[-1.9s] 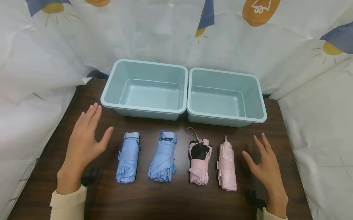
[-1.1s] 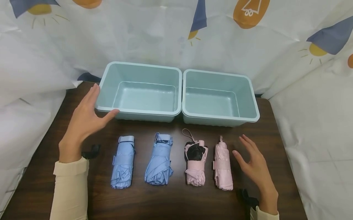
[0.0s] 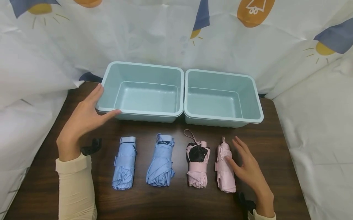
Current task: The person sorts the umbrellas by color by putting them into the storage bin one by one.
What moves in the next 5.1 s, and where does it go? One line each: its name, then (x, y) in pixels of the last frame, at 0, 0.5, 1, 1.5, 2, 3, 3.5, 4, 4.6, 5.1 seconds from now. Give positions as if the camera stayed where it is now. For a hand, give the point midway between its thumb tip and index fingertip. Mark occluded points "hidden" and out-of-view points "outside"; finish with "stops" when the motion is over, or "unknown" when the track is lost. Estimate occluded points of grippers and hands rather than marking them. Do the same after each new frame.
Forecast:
pink folded umbrella: (225, 167) (225, 167) (225, 167) (225, 167) (225, 167) (228, 165) (231, 164) (238, 158) (254, 140) (258, 119)
right hand: (225, 151) (222, 153) (220, 154) (220, 158) (221, 161) (223, 158) (226, 156) (230, 149) (246, 133) (249, 111)

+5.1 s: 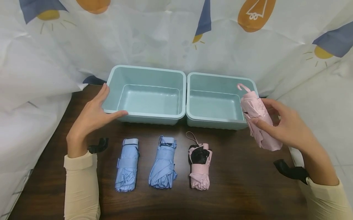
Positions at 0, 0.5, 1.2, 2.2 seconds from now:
pink folded umbrella: (260, 120) (253, 106) (243, 96) (228, 88)
right hand: (251, 112) (243, 98) (231, 91) (218, 89)

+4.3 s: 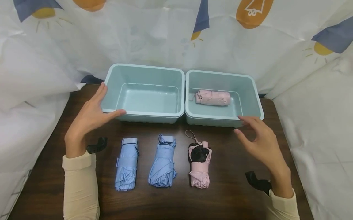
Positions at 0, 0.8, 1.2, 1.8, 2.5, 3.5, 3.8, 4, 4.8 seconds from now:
pink and black folded umbrella: (200, 165) (199, 164) (199, 166) (202, 169) (206, 169) (220, 154) (223, 149) (224, 145) (239, 118)
right hand: (233, 126) (196, 160) (196, 161) (195, 165) (199, 166) (211, 153) (214, 148) (216, 145) (231, 120)

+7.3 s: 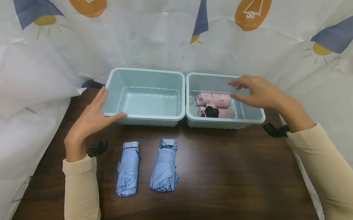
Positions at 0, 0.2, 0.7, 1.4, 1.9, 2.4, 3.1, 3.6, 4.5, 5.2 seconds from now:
right hand: (227, 90) (231, 90) (235, 94) (252, 105) (252, 107) (250, 107) stops

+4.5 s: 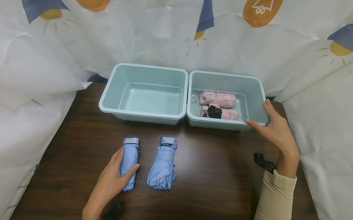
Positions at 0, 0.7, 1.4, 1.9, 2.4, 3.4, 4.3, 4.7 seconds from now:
slim blue folded umbrella: (129, 164) (130, 164) (130, 164) (128, 164) (118, 162) (100, 135) (126, 91) (134, 86)
left hand: (123, 157) (124, 156) (123, 156) (123, 155) (115, 153) (97, 127) (129, 82) (136, 80)

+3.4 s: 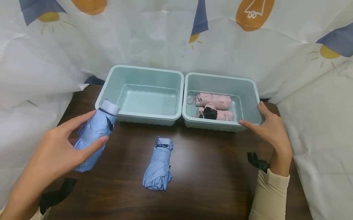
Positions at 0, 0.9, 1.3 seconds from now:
slim blue folded umbrella: (95, 135) (122, 92) (130, 87)
left hand: (93, 127) (125, 83) (132, 82)

